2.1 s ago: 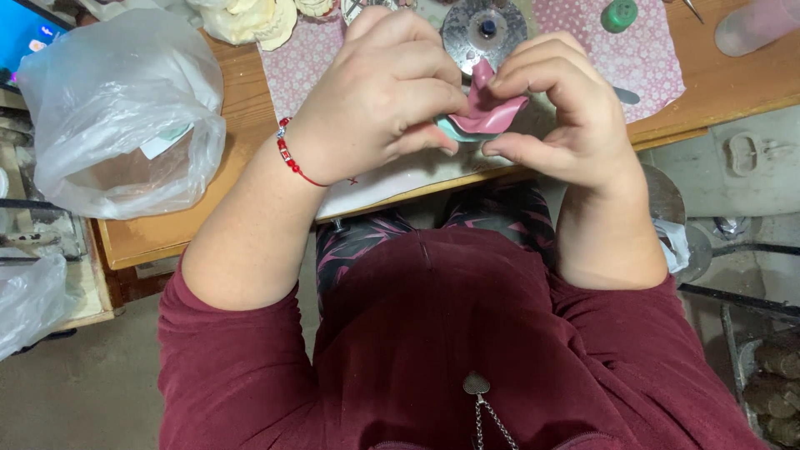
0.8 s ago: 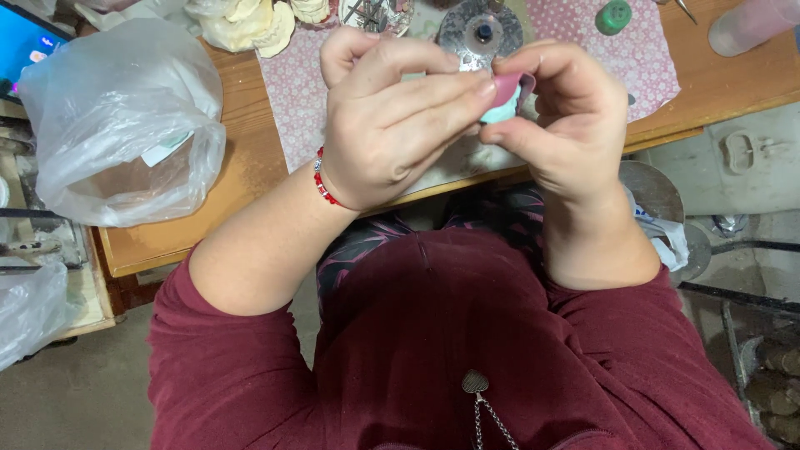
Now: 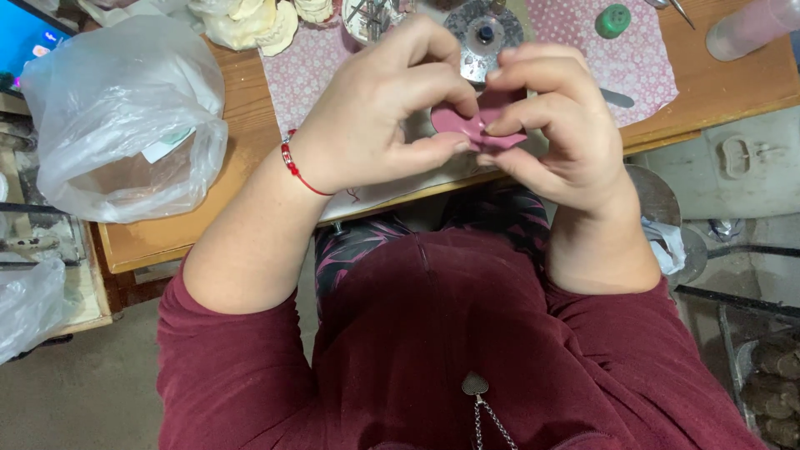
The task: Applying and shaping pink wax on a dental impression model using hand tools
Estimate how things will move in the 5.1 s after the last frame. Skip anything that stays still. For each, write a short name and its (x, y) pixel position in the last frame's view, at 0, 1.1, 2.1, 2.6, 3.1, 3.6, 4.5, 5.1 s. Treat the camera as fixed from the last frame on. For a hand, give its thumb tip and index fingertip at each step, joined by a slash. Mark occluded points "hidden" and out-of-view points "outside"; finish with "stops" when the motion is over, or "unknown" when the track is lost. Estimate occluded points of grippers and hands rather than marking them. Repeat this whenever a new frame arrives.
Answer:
dental model covered in pink wax: (482, 121) (484, 81) (481, 72) (481, 74) (492, 108) (492, 104) (495, 112) (485, 95)
left hand: (474, 131)/(469, 109) (458, 111)/(462, 104) (459, 117)/(463, 55) (454, 110)/(457, 32) (456, 97)/(456, 22) (468, 102)/(467, 34) (484, 127)/(472, 95) (463, 87)/(468, 45)
right hand: (484, 152)/(492, 126) (469, 116)/(479, 104) (479, 108)/(491, 79) (489, 112)/(492, 89) (536, 109)/(574, 36) (510, 105)/(552, 76) (514, 104)/(526, 84) (501, 113)/(526, 91)

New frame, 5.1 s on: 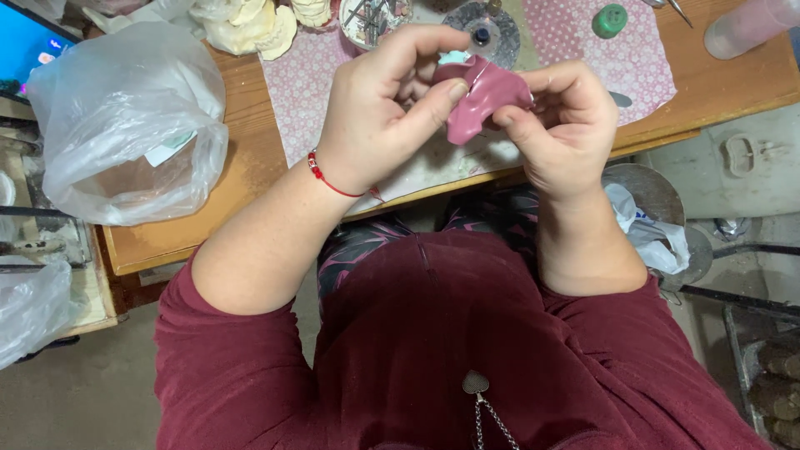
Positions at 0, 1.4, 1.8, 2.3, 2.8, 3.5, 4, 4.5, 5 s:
dental model covered in pink wax: (481, 93) (444, 45) (443, 43) (445, 42) (445, 43) (431, 33) (429, 36) (441, 50) (455, 64)
plastic alcohol torch bottle: (748, 26) (743, 27) (655, 58) (484, 114) (485, 112) (755, 32) (747, 24) stops
metal scalpel: (620, 100) (620, 100) (620, 100) (620, 100) (620, 100) (620, 100) (581, 75) (575, 62) (593, 87)
left hand: (458, 85)/(463, 43) (458, 85)/outside (448, 82)/outside (443, 78)/outside (442, 74)/outside (444, 73)/outside (453, 80)/outside (461, 89)/outside (465, 108)/(456, 12)
right hand: (498, 111)/(523, 89) (780, 6)/outside (611, 74)/(669, 39) (462, 147)/(489, 93) (463, 138)/(495, 92) (724, 33)/(788, 2) (637, 68)/(634, 70) (613, 70)/(589, 55) (620, 132)/(595, 98)

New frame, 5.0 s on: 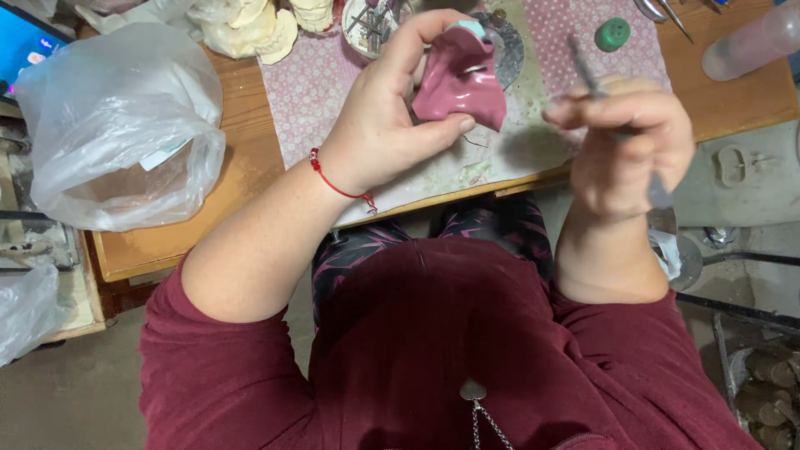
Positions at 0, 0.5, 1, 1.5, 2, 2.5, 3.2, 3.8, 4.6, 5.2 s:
dental model covered in pink wax: (460, 77) (464, 92) (466, 95) (472, 106) (477, 113) (457, 83) (460, 94) (464, 61) (460, 47) (480, 74)
plastic alcohol torch bottle: (752, 45) (752, 45) (752, 45) (752, 45) (752, 45) (752, 45) (757, 52) (584, 112) (485, 124) (489, 127)
metal scalpel: (616, 125) (547, 147) (541, 140) (561, 131) (581, 137) (638, 140) (796, 88) (636, 160) (551, 150) (552, 150)
left hand: (469, 121)/(463, 26) (476, 135)/(478, 45) (473, 139)/(480, 47) (471, 142)/(496, 53) (477, 143)/(500, 66) (468, 120)/(476, 33) (450, 81)/(454, 61) (448, 80)/(436, 43) (441, 100)/(434, 44) (454, 93)/(442, 50)
right hand: (626, 153)/(600, 116) (508, 136)/(540, 138) (508, 129)/(536, 134) (518, 122)/(546, 125) (538, 126)/(572, 131) (590, 127)/(622, 129) (747, 47)/(798, 66) (558, 149)/(624, 123) (465, 168)/(535, 138) (468, 168)/(535, 141)

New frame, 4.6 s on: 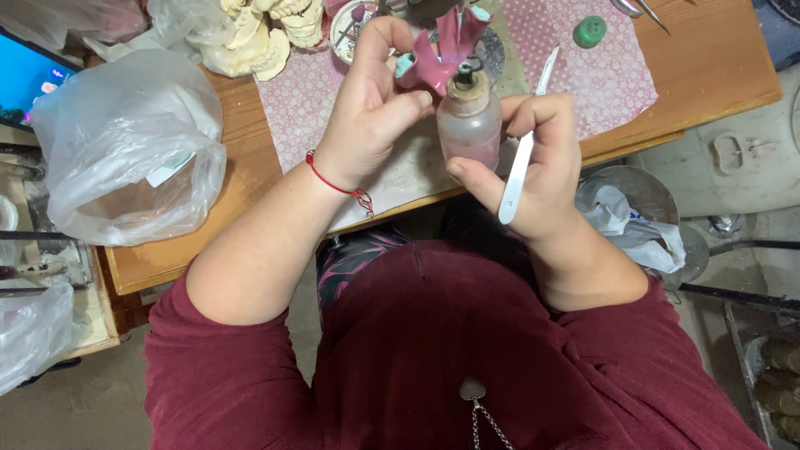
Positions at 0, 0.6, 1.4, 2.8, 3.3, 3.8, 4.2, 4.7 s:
dental model covered in pink wax: (441, 53) (462, 76) (449, 62) (461, 86) (465, 88) (466, 87) (463, 83) (462, 79)
plastic alcohol torch bottle: (469, 122) (473, 125) (522, 127) (717, 32) stops
metal scalpel: (526, 140) (528, 142) (573, 148) (527, 147) (516, 128) (513, 128) (513, 125) (509, 131)
left hand: (428, 103)/(416, 51) (438, 95)/(424, 56) (419, 60)/(419, 30) (440, 82)/(442, 59) (445, 83)/(449, 56) (443, 84)/(452, 57) (441, 81)/(448, 51) (438, 82)/(439, 51)
right hand: (455, 166)/(519, 133) (458, 166)/(520, 136) (508, 160)/(569, 134) (502, 131)/(506, 120) (485, 108)/(512, 119) (482, 107)/(506, 120) (482, 105)/(506, 119) (483, 108)/(502, 126)

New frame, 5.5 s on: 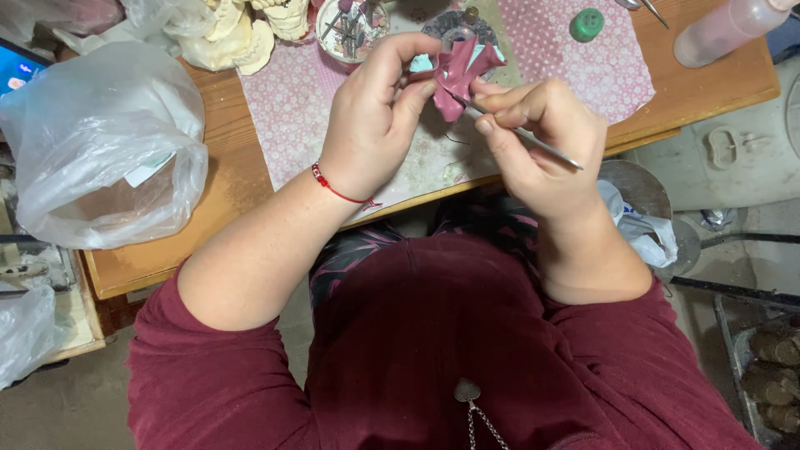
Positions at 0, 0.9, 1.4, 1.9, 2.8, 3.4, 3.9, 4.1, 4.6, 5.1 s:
dental model covered in pink wax: (458, 74) (463, 97) (460, 105) (448, 141) (444, 158) (435, 172) (435, 185) (436, 186) (433, 197) (432, 201)
metal scalpel: (515, 129) (526, 131) (528, 141) (517, 106) (498, 120) (480, 137) (492, 151) (498, 151) (497, 160) (507, 165)
left hand: (430, 82)/(434, 49) (436, 99)/(448, 72) (438, 100)/(455, 69) (444, 121)/(450, 105) (440, 139)/(447, 119) (432, 150)/(443, 133) (439, 167)/(452, 150) (440, 165)/(453, 150) (435, 178)/(457, 162) (437, 179)/(456, 166)
right hand: (484, 119)/(503, 125) (485, 129)/(509, 129) (489, 137)/(510, 138) (449, 133)/(504, 104) (445, 141)/(488, 124) (460, 145)/(467, 147) (454, 159)/(480, 165) (457, 161)/(484, 163) (456, 179)/(483, 177) (462, 187)/(489, 186)

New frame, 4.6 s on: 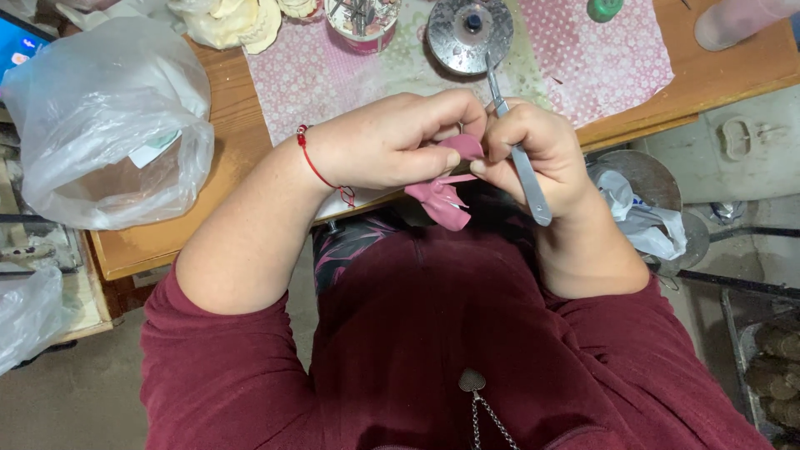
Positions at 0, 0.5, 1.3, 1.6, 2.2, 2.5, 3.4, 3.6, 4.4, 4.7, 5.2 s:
dental model covered in pink wax: (446, 181) (445, 185) (457, 130) (456, 111) (468, 112) (475, 97) (525, 89) (523, 98) (513, 98) (500, 100) (501, 83)
metal scalpel: (514, 143) (525, 147) (531, 105) (516, 116) (562, 96) (609, 85) (603, 103) (592, 112) (582, 95) (573, 92) (627, 97)
left hand: (449, 161)/(472, 145) (451, 162)/(471, 149) (459, 113)/(465, 88) (461, 98)/(466, 78) (460, 99)/(472, 69) (460, 90)/(465, 42) (509, 146)/(512, 95) (510, 116)/(517, 104) (503, 109)/(504, 97) (502, 105)/(505, 96) (475, 103)/(477, 97)
right hand: (471, 162)/(499, 161) (478, 170)/(506, 169) (476, 139)/(513, 100) (449, 129)/(500, 108) (519, 77)/(562, 69) (591, 71)/(625, 66) (531, 101)/(588, 107) (527, 114)/(581, 117) (520, 100)/(567, 96) (516, 83)/(562, 86) (585, 64)/(633, 64)

